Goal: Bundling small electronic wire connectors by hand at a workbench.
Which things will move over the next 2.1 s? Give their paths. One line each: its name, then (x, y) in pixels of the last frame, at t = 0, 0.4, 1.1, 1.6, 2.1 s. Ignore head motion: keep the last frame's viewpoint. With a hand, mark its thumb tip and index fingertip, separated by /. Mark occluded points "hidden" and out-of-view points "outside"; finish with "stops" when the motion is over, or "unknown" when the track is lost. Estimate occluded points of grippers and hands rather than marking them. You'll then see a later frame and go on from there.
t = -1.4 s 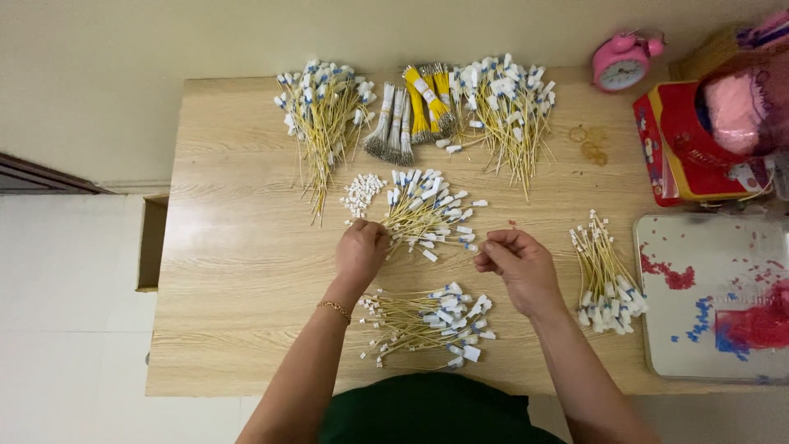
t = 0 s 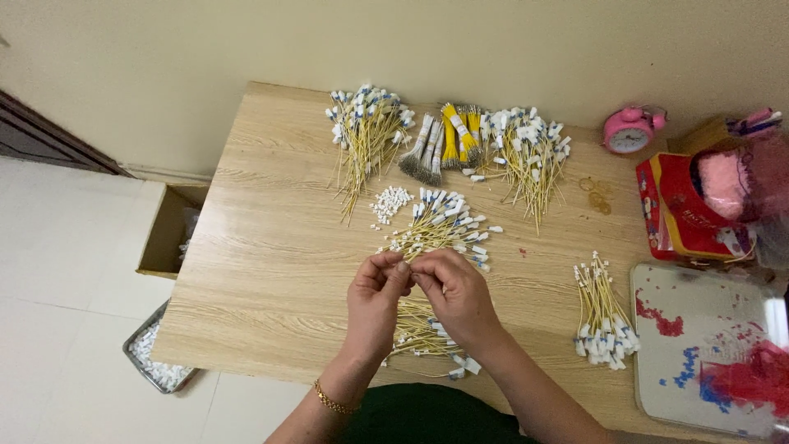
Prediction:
yellow wire with white connectors: (406, 274) (416, 270) (420, 266) (428, 305) hidden
left hand: (405, 265)/(402, 258) (417, 267)/(413, 257) (421, 264)/(418, 253) (396, 302)/(395, 301) (420, 256)/(417, 247)
right hand: (416, 273)/(409, 272) (424, 272)/(421, 271) (429, 277)/(428, 267) (496, 280)/(492, 278) (524, 273)/(528, 276)

